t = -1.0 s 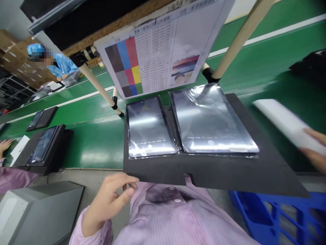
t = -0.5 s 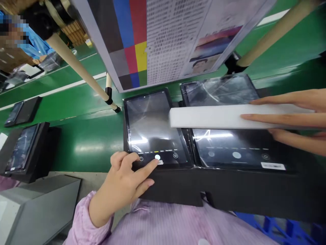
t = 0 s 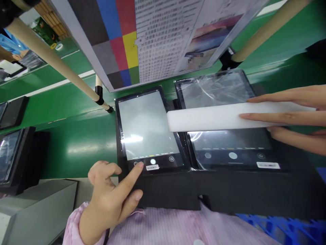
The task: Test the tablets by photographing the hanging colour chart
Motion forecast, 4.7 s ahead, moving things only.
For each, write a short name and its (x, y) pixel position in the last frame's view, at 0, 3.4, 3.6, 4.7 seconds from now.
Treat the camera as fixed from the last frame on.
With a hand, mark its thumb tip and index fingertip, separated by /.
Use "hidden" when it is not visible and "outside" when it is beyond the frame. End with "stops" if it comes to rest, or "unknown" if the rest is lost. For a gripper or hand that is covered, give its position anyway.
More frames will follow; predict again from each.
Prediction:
black tablet in plastic film: (148, 131) (148, 131) (145, 133) (139, 148)
left hand: (135, 183)/(140, 165) (168, 179)/(168, 161) (146, 169)/(125, 140) (108, 182)/(106, 154)

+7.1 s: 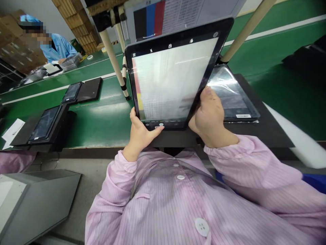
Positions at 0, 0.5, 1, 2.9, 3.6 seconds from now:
black tablet in plastic film: (171, 78) (172, 78) (163, 98) (161, 112) (161, 112)
black tablet in plastic film: (229, 94) (229, 94) (229, 94) (293, 70) (174, 88)
left hand: (162, 126)/(135, 106) (163, 127)/(133, 106) (135, 117)/(134, 107) (260, 98)/(220, 82) (176, 129)/(137, 104)
right hand: (207, 85)/(190, 86) (205, 85)/(191, 87) (204, 83)/(189, 81) outside (250, 66)/(201, 74)

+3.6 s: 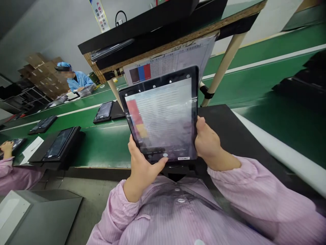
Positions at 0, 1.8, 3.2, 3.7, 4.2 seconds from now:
black tablet in plastic film: (163, 119) (224, 144) (216, 139) stops
black tablet in plastic film: (104, 111) (104, 111) (117, 106) (96, 133) (100, 150)
black foam tray: (113, 112) (113, 112) (129, 105) (106, 125) (107, 138)
left hand: (164, 156)/(131, 134) (210, 148)/(199, 126) (106, 112)/(109, 112) (101, 148)/(98, 147) (106, 167)/(101, 167)
right hand: (200, 116)/(177, 114) (265, 97)/(240, 99) unknown

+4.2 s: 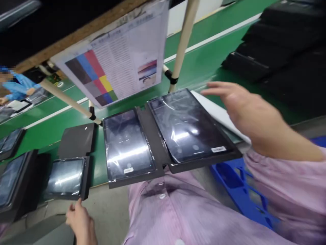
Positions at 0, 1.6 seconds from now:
black tablet in plastic film: (66, 177) (72, 168)
black foam tray: (73, 159) (78, 151)
left hand: (81, 193)/(75, 195) (129, 147)/(130, 137)

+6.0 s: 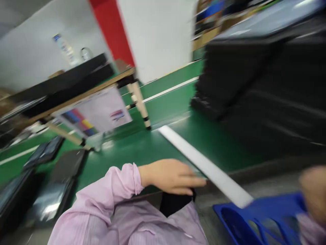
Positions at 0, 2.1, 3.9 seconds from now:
black tablet in plastic film: (48, 202) (2, 235) hidden
black foam tray: (60, 182) (51, 199) outside
left hand: (195, 186)/(205, 180) (47, 235)/(46, 237) unknown

